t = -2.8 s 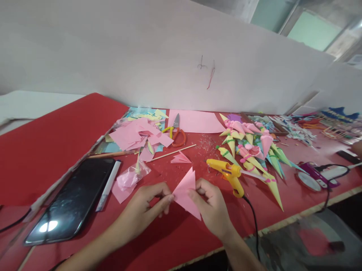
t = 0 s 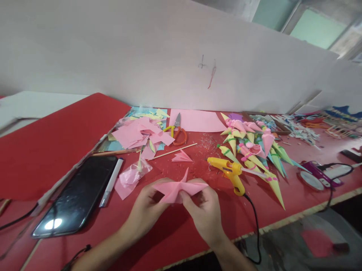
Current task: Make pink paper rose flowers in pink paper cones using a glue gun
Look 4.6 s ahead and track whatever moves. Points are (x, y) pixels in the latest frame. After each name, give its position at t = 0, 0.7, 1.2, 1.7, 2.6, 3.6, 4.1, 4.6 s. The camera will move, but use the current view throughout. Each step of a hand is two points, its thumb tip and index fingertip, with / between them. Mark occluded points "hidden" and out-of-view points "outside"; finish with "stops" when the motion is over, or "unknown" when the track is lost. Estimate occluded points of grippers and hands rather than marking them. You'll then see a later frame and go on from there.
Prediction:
pink folded paper piece: (178, 189) (177, 187) (176, 188) (171, 190) (181, 198) (177, 197) stops
left hand: (181, 192)/(180, 197) (177, 189)/(183, 198) (181, 192)/(182, 203) (187, 194)/(174, 218) (190, 204)/(182, 231) unknown
right hand: (182, 192)/(181, 192) (182, 191)/(178, 193) (181, 190)/(183, 195) (181, 200)/(180, 209) (184, 191)/(192, 211) (180, 211)/(178, 197) (183, 204)/(180, 198) (187, 192)/(185, 193)

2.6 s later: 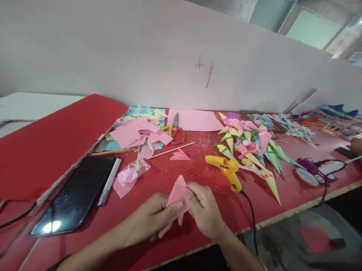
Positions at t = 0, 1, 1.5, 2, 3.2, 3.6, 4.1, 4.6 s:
right hand: (181, 188)/(190, 208) (177, 208)/(176, 194) (180, 201)/(177, 196) (185, 190)/(182, 190) (183, 203)/(182, 207) (183, 198)/(182, 193) (180, 197)/(182, 201) (185, 188)/(186, 199)

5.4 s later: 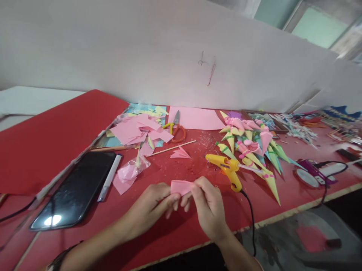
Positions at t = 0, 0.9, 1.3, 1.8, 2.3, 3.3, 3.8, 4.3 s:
pink folded paper piece: (182, 188) (177, 195) (176, 208) (171, 213) (178, 204) (172, 197) (171, 198) (170, 200)
left hand: (181, 193)/(177, 213) (172, 197)/(159, 211) (179, 203)/(165, 220) (166, 216)/(150, 234) (61, 214)/(43, 179) (96, 180)/(88, 160) (163, 159)/(163, 151) unknown
right hand: (191, 184)/(190, 201) (183, 194)/(176, 198) (183, 201)/(183, 213) (176, 211)/(174, 208) (182, 199)/(183, 209) (182, 194)/(173, 193) (179, 198)/(171, 199) (181, 201)/(171, 200)

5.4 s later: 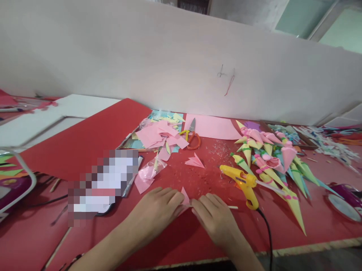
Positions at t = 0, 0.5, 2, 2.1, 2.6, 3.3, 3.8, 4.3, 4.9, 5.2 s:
pink folded paper piece: (184, 199) (187, 202) (180, 184) (181, 183) (182, 184) (184, 193) (184, 191) (183, 193) (182, 198) (181, 199)
thin wooden stick: (208, 204) (217, 201) (206, 194) (207, 193) (211, 192) (216, 202) (218, 204) (217, 202) (211, 205) (214, 205)
left hand: (183, 203)/(178, 207) (179, 209)/(186, 196) (177, 183)/(174, 200) (176, 183)/(175, 200) (182, 191)/(180, 202) (186, 199)/(178, 218) (189, 195)/(184, 214) (188, 196)/(185, 219) (187, 207)/(184, 215) (187, 204)/(185, 219)
right hand: (197, 207)/(191, 202) (214, 198)/(208, 200) (201, 192)/(194, 192) (201, 192)/(194, 191) (200, 193)/(193, 190) (189, 202)/(193, 207) (188, 203)/(193, 207) (189, 204)/(194, 212) (188, 205)/(194, 217) (187, 209)/(194, 214)

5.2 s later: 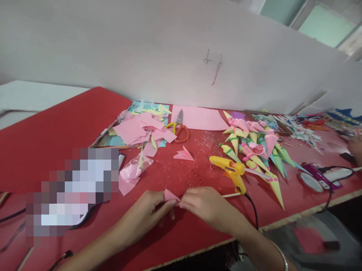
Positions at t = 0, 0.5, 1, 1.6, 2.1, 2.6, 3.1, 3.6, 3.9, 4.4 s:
pink folded paper piece: (171, 196) (170, 195) (176, 224) (173, 222) (174, 212) (176, 233) (176, 199) (175, 178) (166, 189) (166, 189)
thin wooden stick: (205, 199) (204, 196) hidden hidden (210, 201) (208, 209) (206, 218) (209, 191) (211, 191) (214, 196)
left hand: (177, 201)/(176, 216) (179, 193)/(168, 222) (180, 222)/(172, 230) (175, 219)/(164, 228) (176, 208)/(165, 226) (169, 232)/(172, 224) (161, 234)/(175, 221) (74, 169)/(85, 168) (109, 161)/(115, 152) (181, 154)/(186, 147)
right hand: (177, 206)/(185, 210) (178, 201)/(180, 200) (181, 219)/(186, 237) (176, 219)/(181, 238) (177, 212)/(183, 216) (180, 233)/(189, 249) (175, 237)/(180, 252) (182, 194)/(180, 179) (186, 196)/(182, 173) (191, 199)/(184, 192)

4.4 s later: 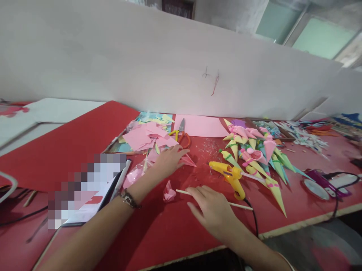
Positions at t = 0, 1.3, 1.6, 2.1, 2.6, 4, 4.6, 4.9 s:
pink folded paper piece: (169, 193) (169, 193) (171, 202) (170, 164) stops
pink folded paper piece: (188, 160) (183, 187) (189, 183) (188, 181) (182, 182) (168, 191) (171, 185) (175, 183)
thin wooden stick: (214, 199) (208, 198) (216, 197) (212, 195) (204, 194) (194, 192) (196, 188) (198, 188)
left hand: (183, 159)/(188, 152) (176, 186)/(175, 198) (169, 213)/(181, 197) (173, 197)/(180, 166) (179, 192)/(185, 176) (170, 184)/(172, 187) (170, 182)/(174, 183) (162, 170)/(169, 171)
right hand: (191, 202)/(186, 195) (196, 192)/(187, 188) (201, 189)/(193, 183) (198, 186)/(192, 184) (191, 188)/(184, 186) (185, 191)/(177, 192) (185, 190)/(177, 190) (186, 191)/(182, 195)

